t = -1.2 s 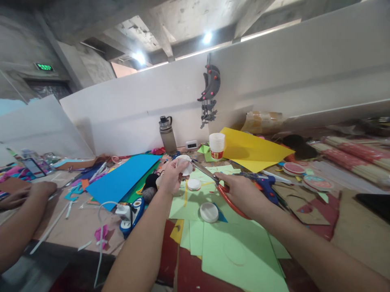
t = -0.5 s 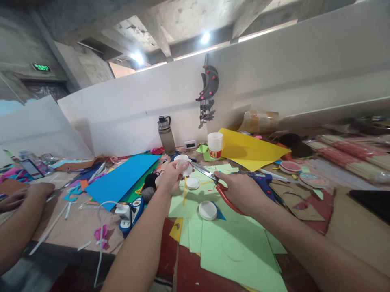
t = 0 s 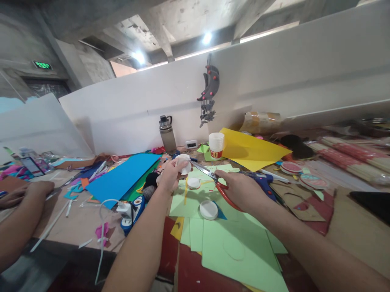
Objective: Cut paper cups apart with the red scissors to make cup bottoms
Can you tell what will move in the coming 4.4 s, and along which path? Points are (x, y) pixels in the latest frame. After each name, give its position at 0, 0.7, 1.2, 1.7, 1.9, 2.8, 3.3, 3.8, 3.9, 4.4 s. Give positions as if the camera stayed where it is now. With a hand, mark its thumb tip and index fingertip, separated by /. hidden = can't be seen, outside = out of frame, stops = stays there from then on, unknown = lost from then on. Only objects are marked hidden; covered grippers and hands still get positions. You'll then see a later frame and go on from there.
left hand: (188, 162)/(189, 161) (192, 164)/(193, 165) (190, 166)/(189, 169) (190, 167)/(188, 169) (190, 167)/(189, 167) (191, 166)/(191, 165) (191, 163)/(189, 160) stops

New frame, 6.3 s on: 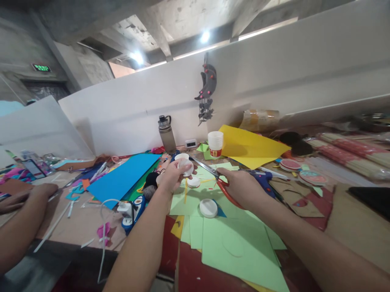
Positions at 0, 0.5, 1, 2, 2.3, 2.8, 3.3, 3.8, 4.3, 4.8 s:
red-handled scissors: (219, 178) (221, 175) (224, 172) (221, 186) (225, 201) stops
white cup bottom with red trim: (186, 166) (190, 164) (196, 168) (183, 164) (186, 164) (200, 166) (209, 169) (207, 168) (208, 168) (211, 172)
white cup bottom: (208, 208) (208, 208) (208, 208) (208, 208) (208, 208) (210, 172) (215, 169) stops
left hand: (191, 165)/(192, 163) (197, 165)/(193, 163) (196, 165)/(197, 160) (180, 158)/(184, 155) (182, 158)/(187, 154) (194, 160)/(200, 158) (207, 168)/(211, 159) (210, 174)/(208, 157) (211, 174)/(211, 157) (208, 167)/(214, 162)
right hand: (223, 179)/(217, 172) (211, 175)/(209, 168) (214, 171)/(214, 170) (221, 187)/(226, 182) (208, 198)/(207, 188) (209, 180)/(209, 165) (213, 176)/(213, 159) (215, 178)/(213, 162) (214, 176)/(214, 162) (216, 174)/(213, 168)

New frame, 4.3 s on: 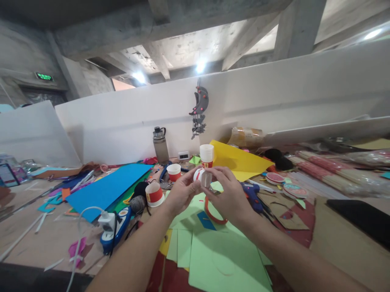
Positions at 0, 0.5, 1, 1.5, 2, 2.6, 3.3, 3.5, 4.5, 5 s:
left hand: (201, 182)/(202, 166) (199, 176)/(205, 171) (199, 177)/(201, 175) (202, 180)/(202, 170) (204, 183)/(203, 169) (205, 184)/(204, 169) (208, 184)/(209, 173) (207, 184)/(208, 171) (206, 187)/(205, 170) (206, 188)/(204, 169)
right hand: (205, 185)/(204, 170) (206, 183)/(204, 177) (210, 185)/(207, 187) (209, 185)/(208, 187) (209, 184)/(209, 187) (209, 184)/(211, 189) (209, 190)/(206, 192) (208, 190)/(205, 191) (208, 188)/(203, 172) (207, 188)/(201, 171)

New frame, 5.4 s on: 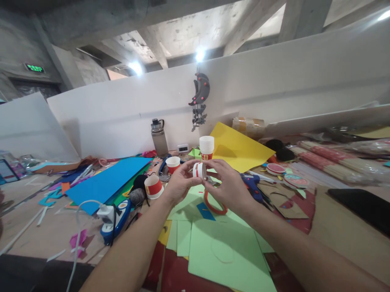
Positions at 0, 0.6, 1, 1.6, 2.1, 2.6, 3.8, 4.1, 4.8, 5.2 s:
white cup bottom with red trim: (197, 171) (198, 173) (200, 174) (201, 171) (200, 171) (203, 172) (205, 175) (203, 171) (197, 173) (195, 173)
left hand: (203, 180)/(201, 161) (205, 183)/(204, 163) (206, 183)/(206, 164) (208, 176)/(207, 162) (202, 173)/(206, 162) (206, 176)/(210, 165) (208, 178)/(211, 164) (204, 174)/(207, 162) (197, 168)/(205, 165) (192, 165)/(199, 169)
right hand: (204, 179)/(200, 162) (204, 180)/(204, 168) (206, 180)/(206, 171) (205, 179)/(205, 168) (207, 171)/(204, 165) (209, 171)/(210, 171) (207, 171)/(206, 164) (210, 168)/(206, 162) (202, 182)/(200, 167) (207, 171)/(207, 160)

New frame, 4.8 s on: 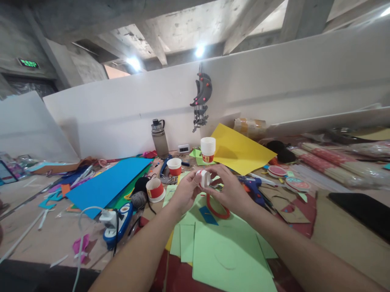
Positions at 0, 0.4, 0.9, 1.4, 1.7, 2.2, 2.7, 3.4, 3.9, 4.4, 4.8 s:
red-handled scissors: (215, 203) (215, 203) (215, 203) (215, 203) (212, 192) (212, 192) (213, 192) (217, 186) (212, 171) (211, 178) (207, 186)
white cup bottom with red trim: (200, 178) (198, 177) (194, 190) (191, 190) (187, 190) stops
white cup bottom: (206, 179) (211, 171) (206, 174) (207, 174) (192, 167) (195, 171) (190, 167) (185, 164) (180, 161) (176, 161) (175, 161)
left hand: (200, 173)/(208, 169) (195, 169)/(202, 172) (196, 181)/(196, 186) (208, 177)/(209, 168) (199, 174)/(191, 159) (189, 165)/(194, 176) (183, 161)/(192, 169) (188, 167)/(185, 157) (184, 167)/(177, 151) (173, 161)/(173, 151) (172, 163)/(176, 153)
right hand: (205, 187)/(204, 172) (210, 175)/(210, 164) (205, 180)/(208, 168) (206, 180)/(210, 167) (210, 185)/(210, 181) (209, 185)/(208, 181) (217, 196)/(214, 195) (218, 190)/(221, 179) (209, 183)/(205, 168) (205, 184)/(203, 177) (202, 191)/(206, 196)

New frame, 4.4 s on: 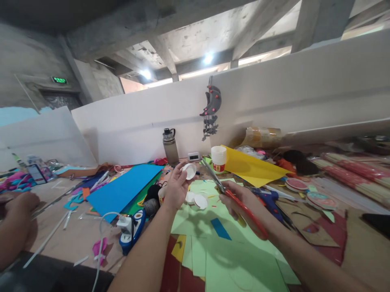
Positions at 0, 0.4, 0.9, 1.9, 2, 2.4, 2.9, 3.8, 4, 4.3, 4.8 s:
red-handled scissors: (224, 190) (221, 199) (222, 199) (220, 200) (219, 200) (219, 200) (220, 200) (220, 200) (220, 200) (221, 196) (226, 206)
white cup bottom: (189, 171) (188, 171) (189, 172) (187, 172) (188, 171) (189, 171) (190, 171) (191, 172) (190, 172) (184, 172) (198, 181)
left hand: (186, 171)/(186, 161) (185, 172)/(189, 163) (187, 174)/(192, 167) (186, 174)/(191, 167) (185, 173)/(190, 166) (189, 173)/(192, 166) (190, 173)/(193, 165) (192, 174)/(194, 167) (192, 174)/(192, 168) (181, 168)/(184, 166) (201, 176)/(201, 179)
right hand: (218, 196)/(216, 188) (216, 203)/(219, 208) (216, 200)/(219, 208) (215, 204)/(219, 209) (213, 205)/(218, 209) (213, 203)/(218, 210) (211, 203)/(218, 210) (212, 204)/(217, 210) (213, 204)/(218, 209) (215, 199)/(219, 205) (223, 202)/(226, 204)

